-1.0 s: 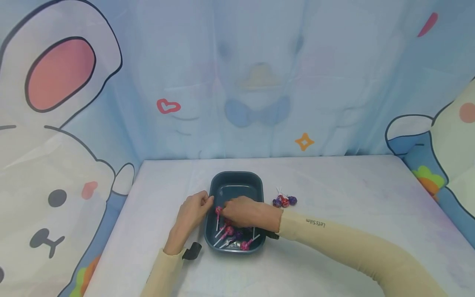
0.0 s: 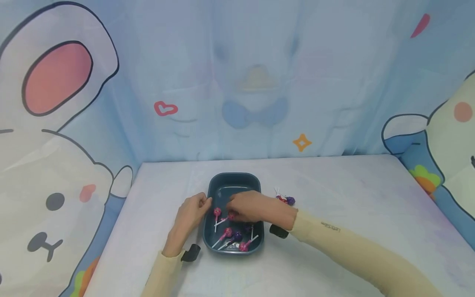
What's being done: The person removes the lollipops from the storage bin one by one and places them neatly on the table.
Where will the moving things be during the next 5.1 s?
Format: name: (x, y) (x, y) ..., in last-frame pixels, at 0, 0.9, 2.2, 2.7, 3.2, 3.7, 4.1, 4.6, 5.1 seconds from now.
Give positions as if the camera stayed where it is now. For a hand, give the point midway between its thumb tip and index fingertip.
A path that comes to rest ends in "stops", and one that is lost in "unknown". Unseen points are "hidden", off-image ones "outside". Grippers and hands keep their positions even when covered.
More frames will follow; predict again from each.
pink lollipop: (232, 215) (247, 205) (279, 194) (287, 190) (292, 187) (305, 188) (313, 195) (308, 201) (308, 200)
right hand: (244, 214) (260, 205) (291, 196) (298, 192) (304, 190) (315, 190) (324, 198) (320, 204) (320, 202)

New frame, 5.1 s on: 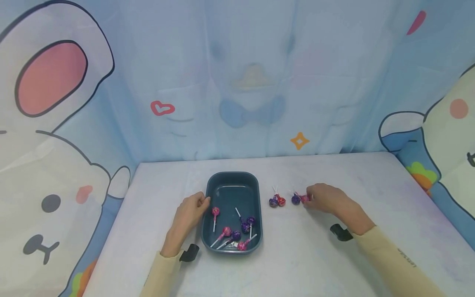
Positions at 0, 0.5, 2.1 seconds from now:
right hand: (318, 201) (317, 183) (277, 181)

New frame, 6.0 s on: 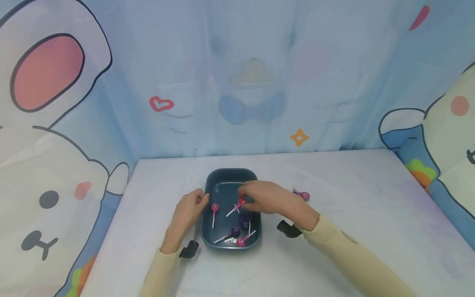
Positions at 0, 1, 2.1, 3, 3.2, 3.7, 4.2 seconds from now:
pink lollipop: (241, 202) (269, 200) (301, 206) (316, 201) stops
right hand: (255, 203) (281, 201) (312, 206) (326, 201) (326, 201) (322, 198) (314, 194)

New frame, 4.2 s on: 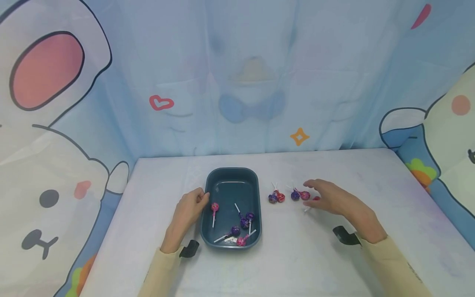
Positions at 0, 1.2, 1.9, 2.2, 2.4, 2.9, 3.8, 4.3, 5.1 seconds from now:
right hand: (314, 193) (285, 182) (263, 186) (254, 191) (249, 193) (238, 194) (231, 207) (230, 211) (236, 205)

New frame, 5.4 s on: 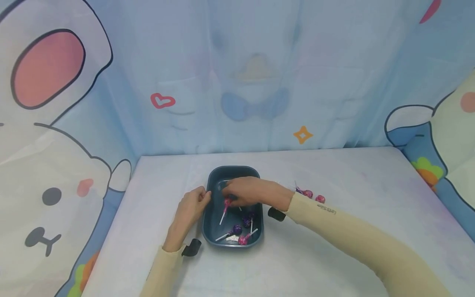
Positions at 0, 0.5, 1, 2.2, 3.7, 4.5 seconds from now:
pink lollipop: (227, 202) (233, 198) (240, 195) (265, 195) (295, 203) (297, 205)
right hand: (241, 202) (247, 198) (253, 196) (277, 197) (308, 205) (308, 206)

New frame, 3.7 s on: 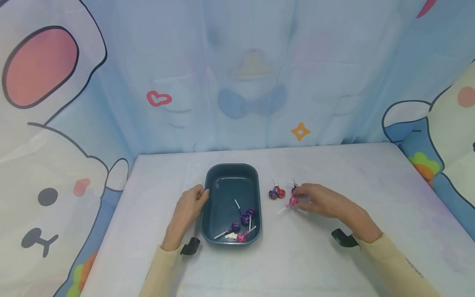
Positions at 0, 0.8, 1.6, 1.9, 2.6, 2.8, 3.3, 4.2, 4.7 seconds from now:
right hand: (306, 201) (307, 203) (298, 189) (289, 185) (260, 194) (253, 200) (243, 212) (247, 223) (246, 223)

